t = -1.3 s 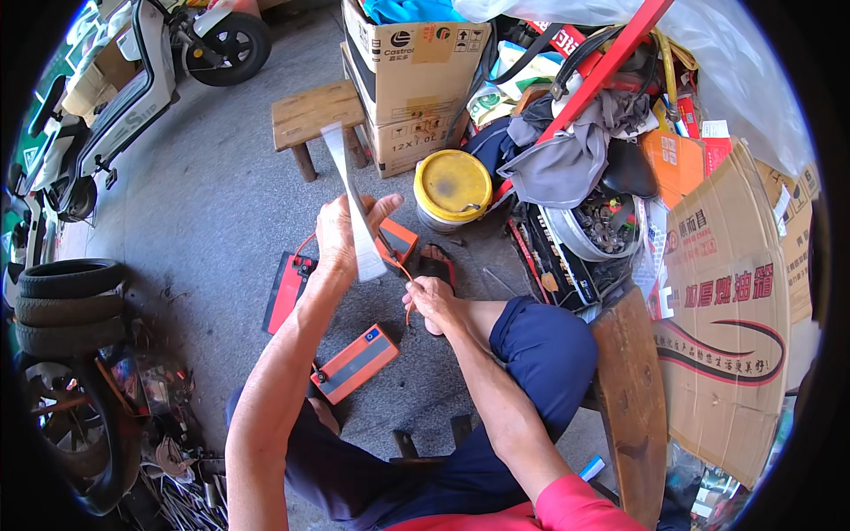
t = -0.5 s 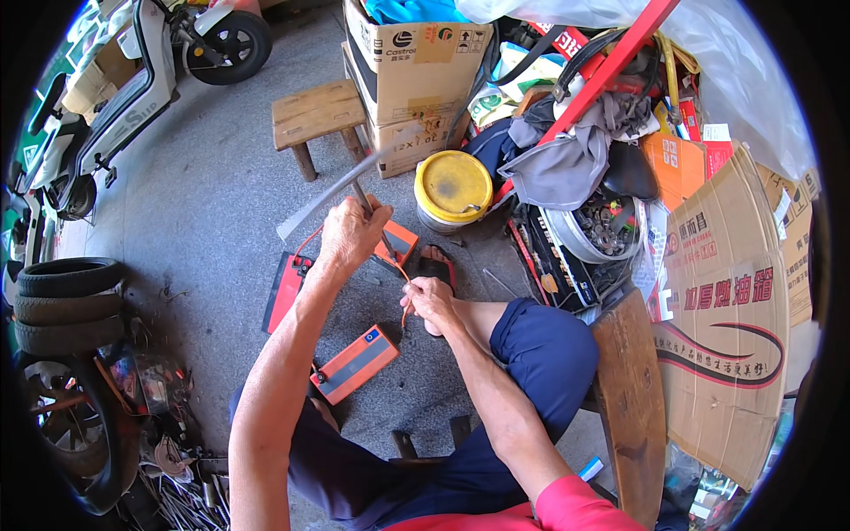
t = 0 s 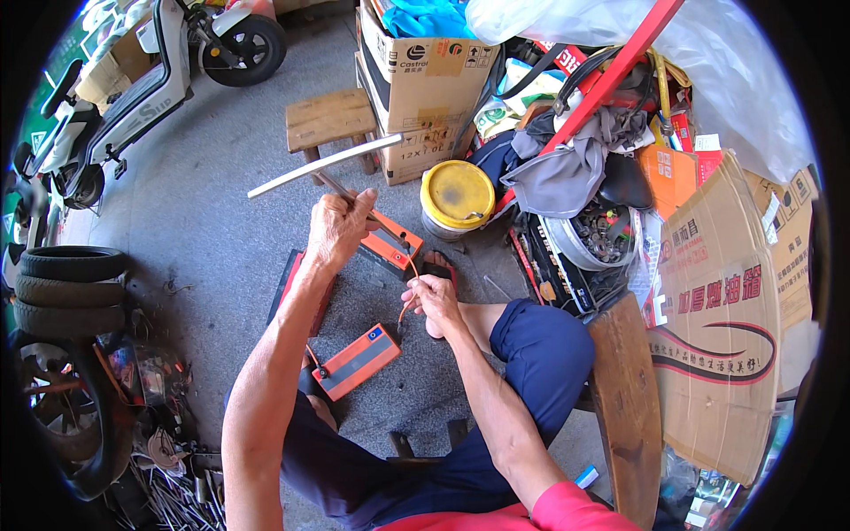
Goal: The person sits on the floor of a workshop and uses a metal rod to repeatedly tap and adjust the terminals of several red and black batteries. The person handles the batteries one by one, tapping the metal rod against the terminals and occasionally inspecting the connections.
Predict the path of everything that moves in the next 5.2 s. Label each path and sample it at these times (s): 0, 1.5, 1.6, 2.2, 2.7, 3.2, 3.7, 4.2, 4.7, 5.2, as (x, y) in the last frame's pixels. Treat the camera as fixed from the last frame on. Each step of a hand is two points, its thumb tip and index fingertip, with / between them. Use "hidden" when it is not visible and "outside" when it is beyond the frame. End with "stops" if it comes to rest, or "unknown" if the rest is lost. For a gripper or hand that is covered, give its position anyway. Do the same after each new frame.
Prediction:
metal T-handle wrench: (353, 202) (328, 388) (330, 387) (356, 389) (363, 388) (365, 392) (366, 389) (353, 392) (364, 384) (371, 385)
orange battery jumper wire: (416, 279) (386, 390) (383, 393) (386, 396) (389, 394) (418, 386) (419, 345) (411, 346) (419, 347) (420, 344)
left hand: (374, 190)/(370, 216) (332, 360)/(339, 364) (342, 361)/(347, 366) (370, 368)/(376, 369) (376, 369)/(381, 372) (381, 372)/(381, 375) (382, 375)/(385, 365) (366, 372)/(367, 370) (379, 371)/(382, 366) (383, 373)/(386, 366)
right hand: (413, 280)/(407, 287) (390, 404)/(385, 405) (387, 406)/(383, 409) (382, 377)/(380, 368) (388, 380)/(384, 363) (416, 342)/(414, 336) (455, 288)/(452, 290) (446, 306)/(450, 304) (386, 374)/(380, 365) (390, 373)/(393, 369)

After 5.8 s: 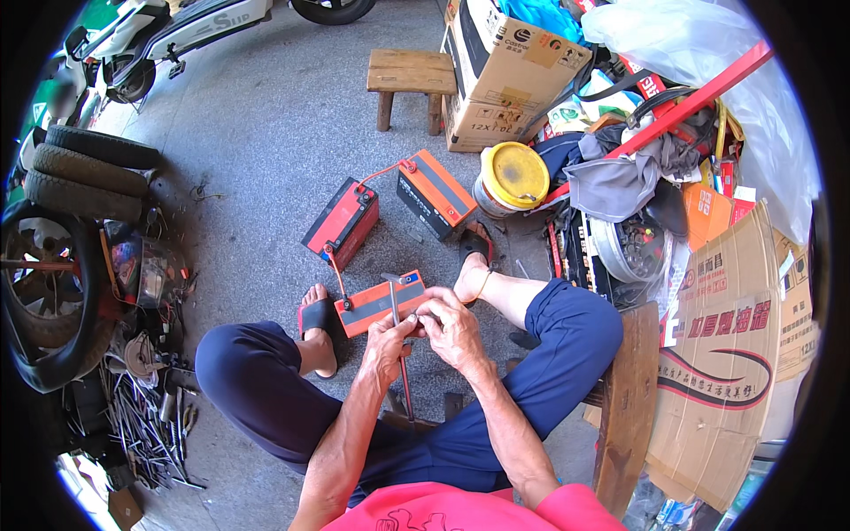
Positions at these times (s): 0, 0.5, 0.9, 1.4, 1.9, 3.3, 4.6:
metal T-handle wrench: (397, 327) (395, 325) (396, 325) (397, 326) (398, 323) (403, 315) (384, 311)
orange battery jumper wire: (471, 300) (473, 301) (474, 300) (475, 312) (478, 306) (467, 303) (447, 264)
left hand: (415, 318)/(419, 312) (410, 314)/(414, 309) (410, 313)/(416, 309) (415, 315)/(419, 310) (420, 317)/(421, 310) (420, 316)/(422, 308) (391, 306)/(394, 302)
right hand: (425, 316)/(424, 312) (424, 315)/(423, 309) (424, 315)/(425, 309) (425, 315)/(429, 303) (427, 313)/(427, 306) (428, 312)/(426, 306) (419, 276)/(418, 271)

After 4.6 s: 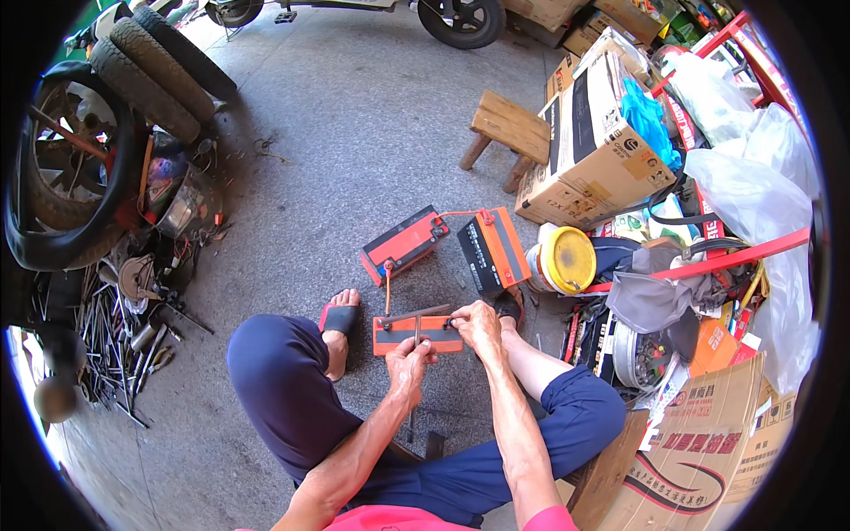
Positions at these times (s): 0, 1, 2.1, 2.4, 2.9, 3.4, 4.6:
metal T-handle wrench: (417, 342) (437, 324) stops
left hand: (427, 340)/(429, 337) (452, 324)/(443, 329) stops

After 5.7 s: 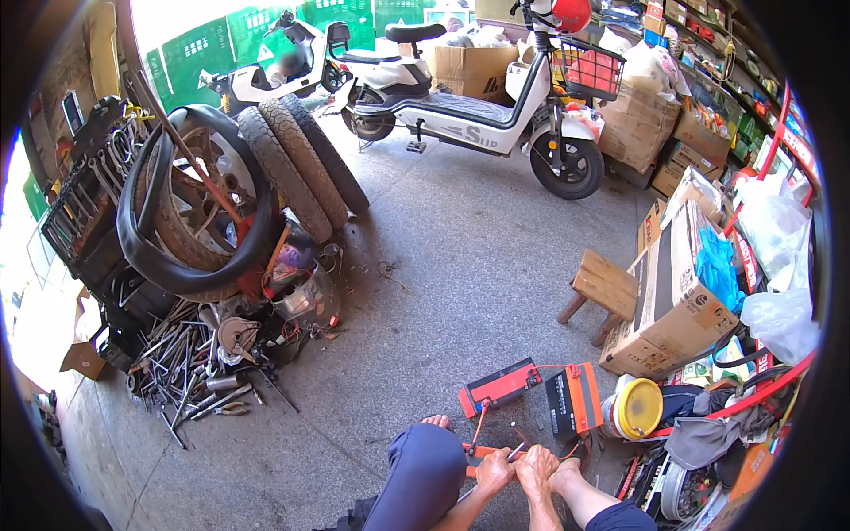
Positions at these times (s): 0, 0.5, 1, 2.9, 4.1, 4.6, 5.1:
metal T-handle wrench: (511, 455) (511, 455) (510, 457) (619, 439) (586, 471) (562, 471) (588, 461)
orange battery jumper wire: (567, 455) (567, 455) (566, 458) (549, 458) (546, 458) (541, 457) hidden
left hand: (522, 461)/(510, 459) (520, 460)/(511, 457) (520, 461)/(511, 460) (518, 460)/(508, 453) (521, 459)/(524, 452) (520, 459)/(523, 451) (584, 473)/(586, 461)
right hand: (536, 456)/(541, 452) (531, 447)/(537, 445) (531, 450)/(535, 452) (652, 423)/(646, 435) (607, 471)/(610, 475) (570, 479)/(581, 474) (599, 448)/(590, 448)

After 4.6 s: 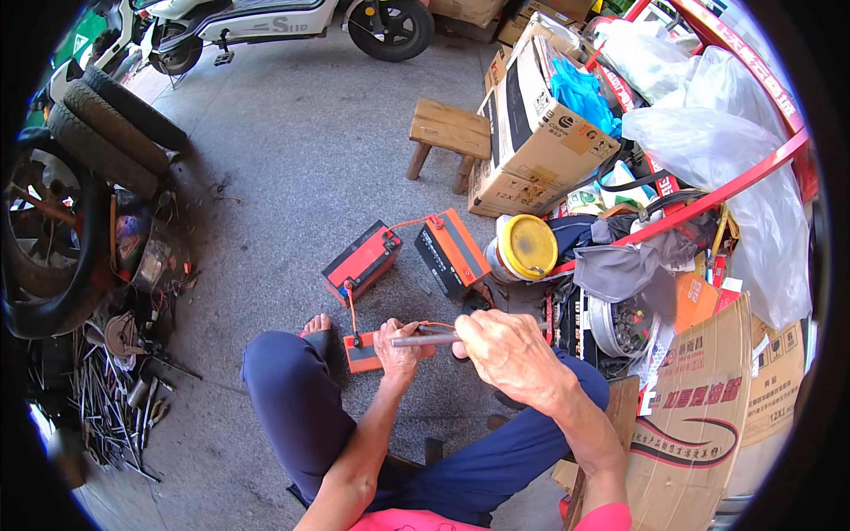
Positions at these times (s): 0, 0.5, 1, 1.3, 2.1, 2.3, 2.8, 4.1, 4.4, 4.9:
metal T-handle wrench: (449, 339) (479, 317) (490, 326) (475, 323) (478, 317) (481, 322) (477, 321) (475, 311) (471, 322) (477, 328)
left hand: (417, 333)/(416, 324) (484, 332)/(479, 317) (470, 334)/(469, 322) (472, 330)/(470, 323) (469, 332)/(466, 320) (470, 332)/(467, 321) (473, 327)/(470, 320) (441, 325)/(436, 323) (436, 327)/(430, 329) (436, 328)/(431, 330)
right hand: (464, 345)/(473, 336) (481, 300)/(473, 303) (510, 283)/(533, 303) (503, 328)/(496, 303) (502, 312)/(532, 328) (520, 321)/(539, 331) (502, 333)/(505, 314) (487, 318)/(465, 307) (486, 315)/(474, 300) (501, 320)/(482, 308)

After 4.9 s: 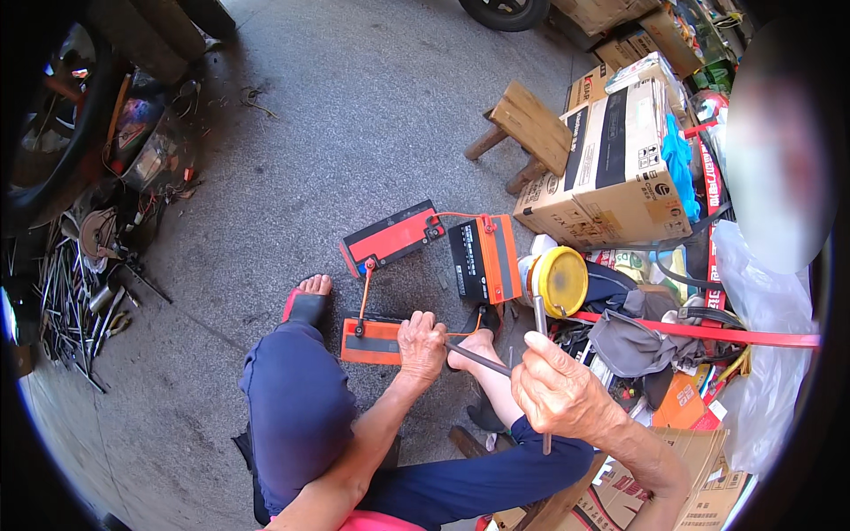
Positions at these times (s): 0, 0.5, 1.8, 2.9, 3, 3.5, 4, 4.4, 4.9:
metal T-handle wrench: (498, 368) (500, 356) (591, 303) (526, 245) (523, 244) (524, 227) (524, 205) (530, 207) (532, 207)
left hand: (445, 337)/(440, 337) (440, 338)/(435, 334) (482, 285)/(483, 252) (509, 262)/(491, 260) (507, 259)/(492, 254) (512, 248)/(497, 243) (525, 236)/(510, 226) (517, 239)/(499, 231) (513, 239)/(498, 231)
right hand: (540, 389)/(528, 371) (522, 381)/(540, 364) (609, 317)/(609, 319) (540, 250)/(546, 259) (539, 248)/(545, 257) (542, 229)/(546, 234) (536, 206)/(545, 212) (541, 215)/(546, 220) (542, 218)/(546, 226)

